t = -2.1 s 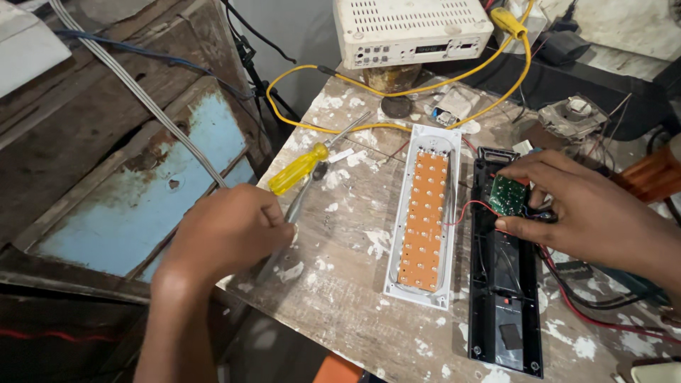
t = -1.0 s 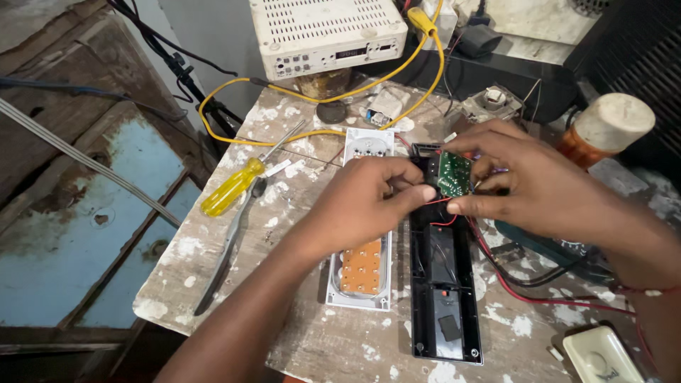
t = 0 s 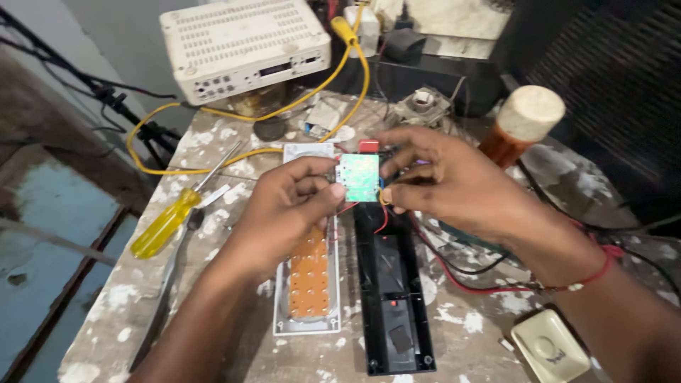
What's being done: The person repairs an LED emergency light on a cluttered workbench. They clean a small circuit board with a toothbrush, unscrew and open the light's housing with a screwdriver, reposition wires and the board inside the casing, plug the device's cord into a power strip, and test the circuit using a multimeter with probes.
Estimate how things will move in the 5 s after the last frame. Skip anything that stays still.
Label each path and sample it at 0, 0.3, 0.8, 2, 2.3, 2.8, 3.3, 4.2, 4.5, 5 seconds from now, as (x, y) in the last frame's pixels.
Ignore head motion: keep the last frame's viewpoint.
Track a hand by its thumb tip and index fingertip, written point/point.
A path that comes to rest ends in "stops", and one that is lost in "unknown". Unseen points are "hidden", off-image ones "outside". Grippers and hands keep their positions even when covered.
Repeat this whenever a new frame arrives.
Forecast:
small green circuit board: (361, 178) (364, 176) (360, 175) (347, 177) (346, 180) (347, 178) (366, 185) (352, 194) (343, 191) (342, 191)
left hand: (341, 190)/(345, 171) (343, 191)/(349, 172) (341, 190)/(348, 176) (334, 188)/(339, 177) (330, 188)/(333, 167) (339, 193)/(337, 174) (345, 203)/(345, 178) (344, 203)/(329, 167) (336, 195)/(314, 171) (348, 218)/(326, 182)
right hand: (387, 199)/(374, 143) (390, 197)/(375, 168) (404, 193)/(383, 173) (377, 208)/(367, 186) (380, 201)/(366, 190) (405, 203)/(373, 182) (387, 193)/(384, 187) (381, 194)/(379, 175) (397, 243)/(415, 244) (371, 277)/(419, 269)

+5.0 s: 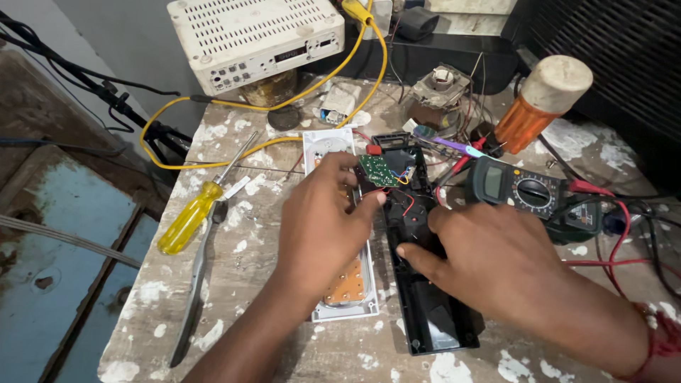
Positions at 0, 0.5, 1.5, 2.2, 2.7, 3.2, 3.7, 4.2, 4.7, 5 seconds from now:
small green circuit board: (379, 171) (380, 171) (399, 179) stops
black plastic light casing: (421, 245) (419, 246) (436, 231) (446, 232) stops
black rectangular battery: (421, 243) (420, 240) (443, 230) (440, 225) (434, 230) (443, 227) (438, 234) (426, 241) (436, 235) (434, 235)
black battery with foam pad: (439, 317) (439, 317) (439, 317) (439, 317) (439, 317) (439, 317) (439, 317) (439, 317) (439, 317) (472, 278)
left hand: (379, 200)/(353, 165) (382, 217)/(359, 161) (399, 216)/(385, 169) (421, 218)/(416, 200) (412, 226)/(412, 191) (430, 244)/(414, 213) (413, 220)/(410, 206) (420, 226)/(409, 184) (419, 214)/(410, 199) (421, 214)/(411, 199)
right hand: (407, 258)/(454, 247) (403, 255)/(449, 239) (438, 243)/(467, 209) (450, 234)/(437, 204) (437, 210)/(423, 206) (446, 214)/(424, 203) (442, 214)/(427, 199) (430, 220)/(411, 201) (465, 294)/(480, 235) (468, 303)/(482, 249)

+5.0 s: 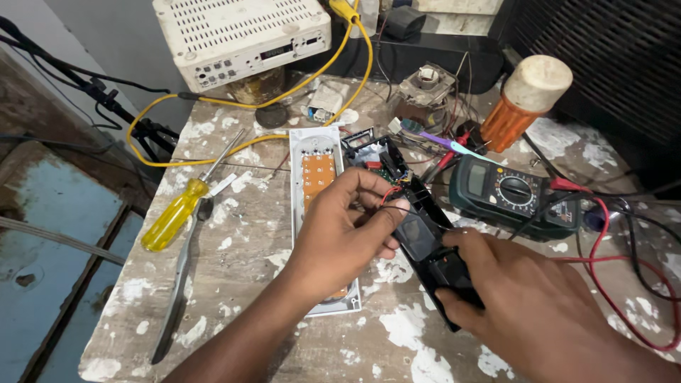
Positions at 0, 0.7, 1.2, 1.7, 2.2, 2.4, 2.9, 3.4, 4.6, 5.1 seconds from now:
black rectangular battery: (415, 232) (416, 234) (407, 231) (380, 232) (369, 233) (374, 232) (373, 223) (399, 206) (386, 209) (375, 216)
black battery with foam pad: (453, 274) (460, 269) (458, 266) (420, 271) (401, 277) (393, 280) stops
left hand: (402, 210)/(393, 196) (406, 211)/(396, 200) (399, 203)/(388, 188) (373, 193)/(368, 182) (368, 203)/(357, 181) (366, 209)/(360, 177) (370, 190)/(358, 178) (358, 216)/(357, 201) (362, 225)/(357, 224) (358, 235)/(356, 217)
right hand: (449, 299)/(464, 246) (449, 291)/(467, 241) (442, 289)/(457, 241) (393, 296)/(412, 255) (386, 309)/(395, 260) (409, 298)/(414, 261) (383, 235)/(376, 214) (406, 214)/(392, 190) (387, 229)/(373, 197) (379, 234)/(366, 211)

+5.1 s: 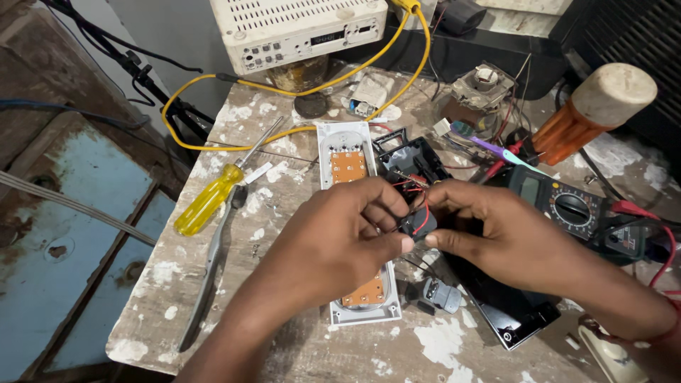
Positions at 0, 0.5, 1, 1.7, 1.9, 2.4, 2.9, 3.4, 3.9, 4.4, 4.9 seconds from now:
left hand: (409, 244)/(407, 224) (404, 242)/(399, 225) (403, 245)/(399, 211) (457, 331)/(407, 262) (450, 327)/(408, 269) (448, 326)/(405, 267) (451, 320)/(404, 262) (440, 319)/(400, 263) (449, 321)/(395, 258) (432, 324)/(398, 260) (440, 327)/(400, 260)
right hand: (424, 243)/(410, 216) (453, 249)/(454, 216) (459, 294)/(437, 262) (422, 253)/(436, 268) (412, 259)/(416, 273) (413, 263)/(412, 271) (460, 233)/(468, 257) (461, 261)/(441, 250) (453, 249)/(440, 241) (445, 232)/(439, 225) (447, 234)/(443, 225)

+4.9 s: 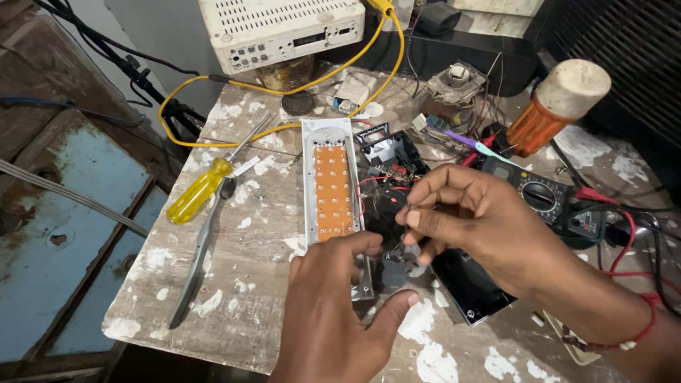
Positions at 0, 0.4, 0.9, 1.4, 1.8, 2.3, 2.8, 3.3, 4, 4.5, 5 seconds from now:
left hand: (407, 301)/(370, 240) (399, 296)/(376, 248) (394, 295)/(367, 253) (387, 283)/(375, 273) (374, 276)/(374, 264) (371, 276)/(360, 258) (359, 267)/(353, 238) (358, 247)/(354, 226) (374, 259)/(356, 232) (371, 257)/(351, 226) (379, 277)/(352, 225)
right hand: (414, 216)/(412, 209) (412, 221)/(413, 215) (411, 233)/(411, 215) (406, 253)/(401, 216) (418, 253)/(401, 228) (421, 254)/(410, 235) (401, 311)/(395, 236) (392, 305)/(393, 243) (393, 307)/(391, 246) (398, 308)/(392, 251) (396, 302)/(394, 253)

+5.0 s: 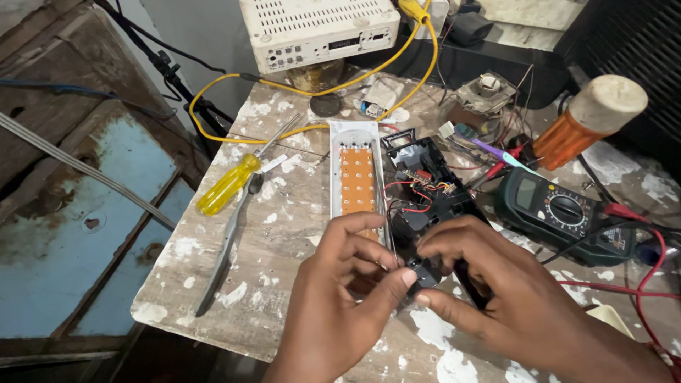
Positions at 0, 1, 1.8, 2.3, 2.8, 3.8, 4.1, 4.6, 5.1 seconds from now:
left hand: (408, 279)/(381, 226) (392, 266)/(402, 232) (409, 269)/(412, 250) (405, 276)/(406, 259) (398, 278)/(399, 256) (391, 281)/(396, 259) (393, 282)/(397, 257) (365, 205)/(362, 187) (339, 57)/(333, 26)
right hand: (423, 305)/(421, 256) (420, 303)/(422, 259) (421, 305)/(425, 251) (424, 305)/(421, 252) (424, 306)/(417, 245) (421, 307)/(418, 248) (426, 307)/(421, 249) (456, 242)/(458, 209) (409, 33)/(450, 11)

